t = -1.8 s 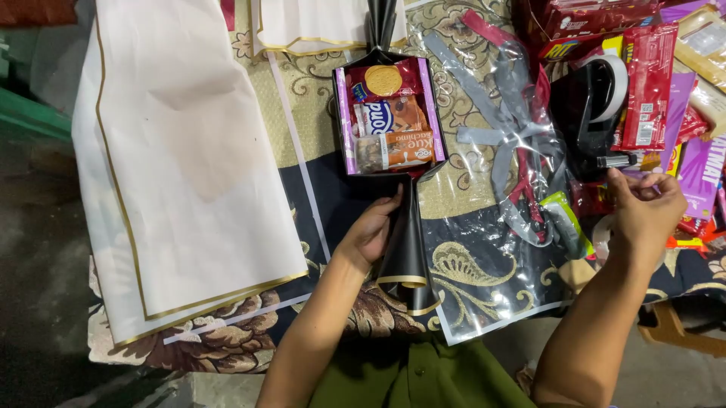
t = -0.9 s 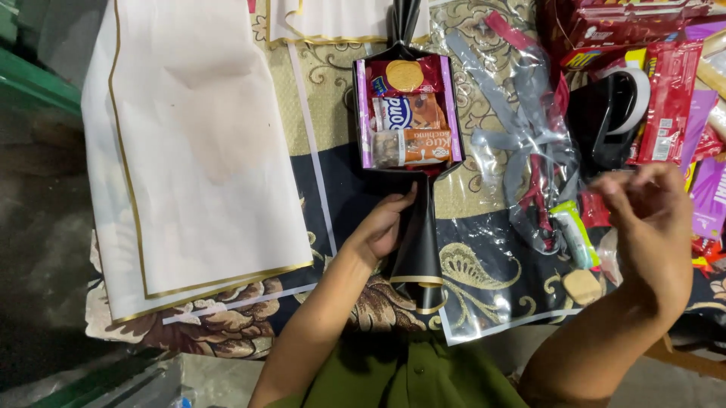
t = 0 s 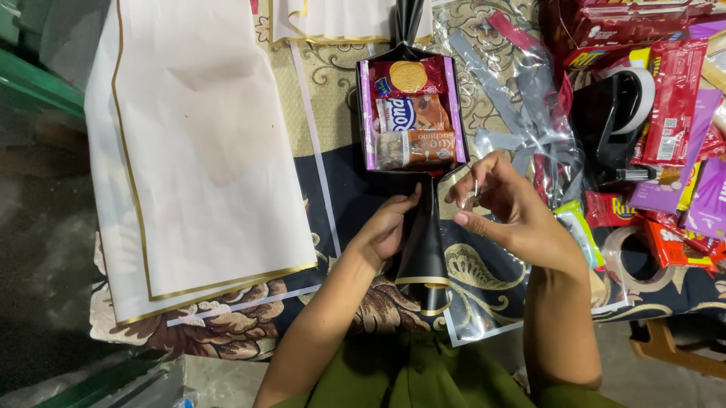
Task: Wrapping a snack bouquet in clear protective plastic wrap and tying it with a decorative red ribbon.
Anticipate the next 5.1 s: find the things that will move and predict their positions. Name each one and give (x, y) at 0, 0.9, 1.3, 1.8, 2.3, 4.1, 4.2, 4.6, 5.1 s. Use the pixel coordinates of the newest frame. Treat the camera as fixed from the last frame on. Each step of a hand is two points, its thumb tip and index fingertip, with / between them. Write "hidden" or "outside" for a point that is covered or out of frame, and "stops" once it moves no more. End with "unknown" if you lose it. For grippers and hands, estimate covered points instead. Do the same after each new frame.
strip of clear tape: (467, 204) (465, 211) (464, 212) (413, 194) (402, 187) hidden hidden (430, 205) hidden
left hand: (421, 190)/(431, 195) (431, 189)/(423, 196) (430, 191)/(426, 195) (423, 204)/(429, 202) (425, 223)/(434, 204) (424, 188)/(437, 196) (425, 188)/(437, 197) (421, 202)/(414, 199) (428, 201)/(434, 193)
right hand: (456, 216)/(479, 192) (468, 230)/(476, 198) (472, 230)/(476, 200) (427, 207)/(420, 174) (424, 198)/(407, 180) (565, 329)/(566, 331) (561, 362)/(586, 377) (445, 207)/(441, 168) (420, 199)/(414, 163)

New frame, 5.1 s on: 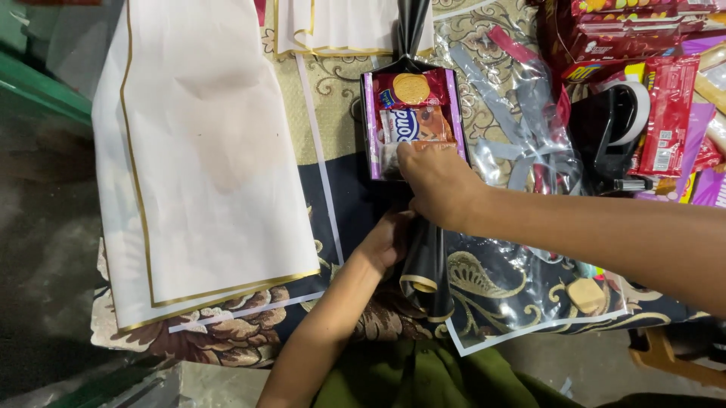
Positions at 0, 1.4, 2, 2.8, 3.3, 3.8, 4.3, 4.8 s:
left hand: (426, 207)/(432, 199) (425, 207)/(429, 204) (411, 198)/(424, 200) (421, 206)/(424, 207) (422, 205)/(412, 213) (427, 203)/(419, 210) (427, 200)/(431, 206) (428, 201)/(435, 206)
right hand: (418, 205)/(413, 170) (429, 192)/(411, 161) (428, 187)/(409, 162) (437, 195)/(440, 198) (467, 195)/(465, 204) (436, 199)/(434, 200) (439, 202)/(452, 191) (422, 209)/(433, 207)

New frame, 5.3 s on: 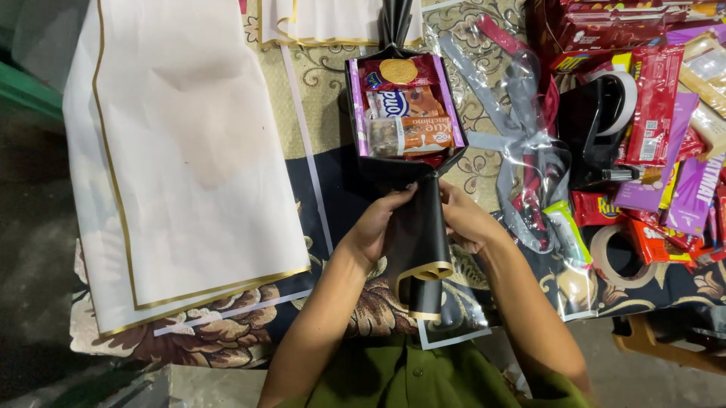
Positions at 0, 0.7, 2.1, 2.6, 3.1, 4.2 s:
snack bouquet in black paper: (404, 116) (402, 114) (396, 124) (396, 131) stops
left hand: (423, 188)/(435, 195) (415, 185)/(429, 191) (419, 199)/(415, 206) (379, 207)/(374, 210) (384, 207)/(380, 206) (402, 202)/(389, 194)
right hand: (412, 198)/(416, 193) (411, 219)/(414, 212) (418, 187)/(428, 190) (421, 201)/(424, 199) (416, 217)/(398, 207) (422, 210)/(439, 195)

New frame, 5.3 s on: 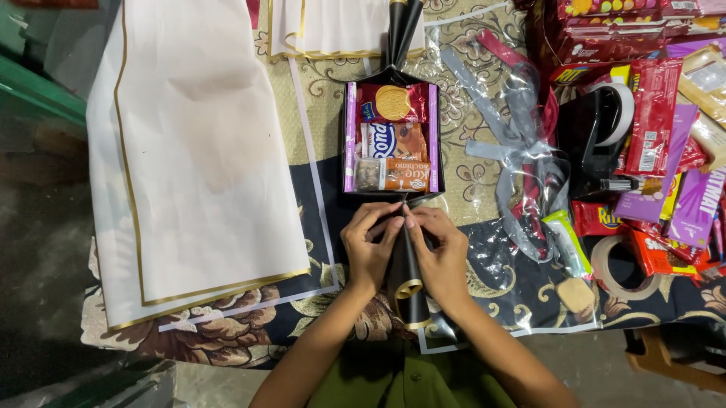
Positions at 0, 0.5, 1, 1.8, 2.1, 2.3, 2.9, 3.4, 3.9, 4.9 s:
left hand: (404, 215)/(402, 206) (401, 224)/(401, 210) (399, 244)/(391, 223) (388, 240)/(389, 224) (404, 225)/(395, 220) (404, 224)/(389, 210) (406, 230)/(403, 220) (417, 241)/(417, 217) (411, 248)/(408, 223) (408, 250)/(408, 223)
right hand: (407, 217)/(401, 219) (411, 211)/(407, 192) (402, 215)/(397, 211) (408, 224)/(406, 218) (415, 213)/(407, 212) (410, 216)/(404, 215) (413, 230)/(404, 214) (437, 234)/(440, 207) (433, 235)/(421, 215) (420, 249)/(431, 222)

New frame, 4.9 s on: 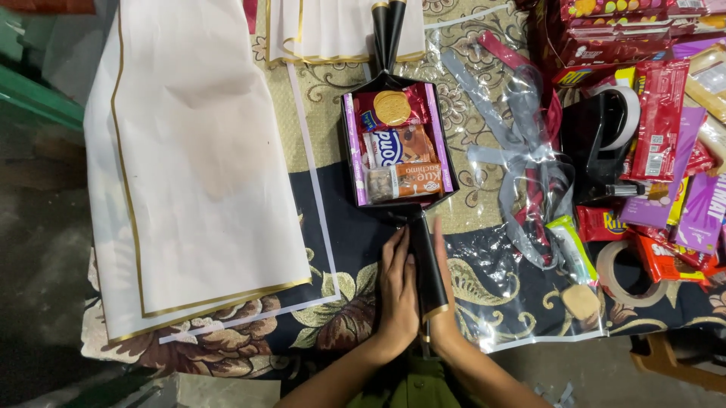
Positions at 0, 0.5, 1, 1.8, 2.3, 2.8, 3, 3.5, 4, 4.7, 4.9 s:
snack bouquet in black paper: (397, 153) (397, 151) (395, 148) (394, 144) (389, 140) stops
clear plastic sheet with white border: (499, 195) (499, 195) (499, 195) (499, 195) (499, 195) (501, 190) (500, 181) (489, 188) (404, 199) (386, 199) (384, 201)
left hand: (408, 258)/(407, 229) (387, 219)/(357, 177) (399, 213)/(363, 156) (389, 212)/(339, 155) (392, 203)/(341, 154) (395, 201)/(359, 153) (394, 201)/(359, 153) (394, 202)/(361, 155) (367, 197)/(351, 152) (298, 192)/(339, 163) (297, 173)/(340, 166)
right hand: (420, 256)/(431, 228) (423, 229)/(447, 187) (418, 212)/(449, 159) (457, 193)/(461, 146) (463, 162)/(442, 139) (533, 158)/(554, 145) (537, 155)/(542, 143) (500, 160)/(481, 127) (372, 157)/(355, 106) (335, 173)/(308, 138) (328, 176)/(312, 136)

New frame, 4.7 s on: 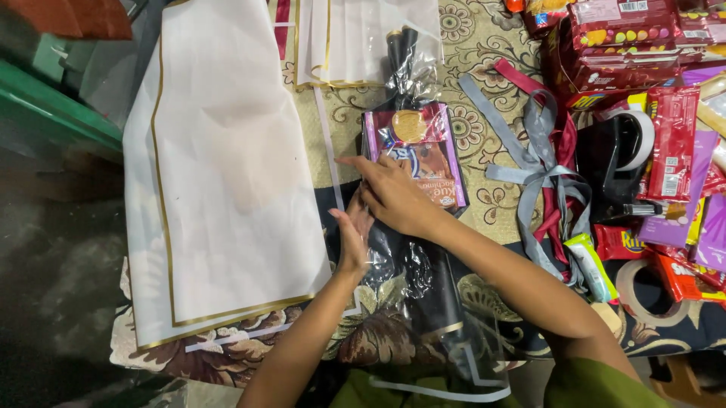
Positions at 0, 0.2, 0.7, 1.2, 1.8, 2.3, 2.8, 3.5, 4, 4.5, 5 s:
clear plastic sheet with white border: (411, 218) (410, 220) (420, 215) (417, 215) (419, 218) (425, 216) (422, 212) (421, 207) stops
left hand: (328, 210)/(364, 183) (328, 192)/(367, 186) (371, 192)/(370, 199) (360, 193)/(359, 196) (353, 194)/(357, 196) (347, 193)/(351, 194) (372, 198)/(376, 182) (381, 203)/(381, 169) (379, 203)/(368, 170) (381, 203)/(369, 179) (383, 207)/(373, 169)
right hand: (365, 193)/(340, 159) (360, 196)/(346, 158) (456, 164)/(461, 137) (445, 179)/(459, 142) (440, 179)/(454, 144) (462, 179)/(476, 133) (448, 187)/(453, 154) (441, 183)/(444, 146) (447, 174)/(460, 142) stops

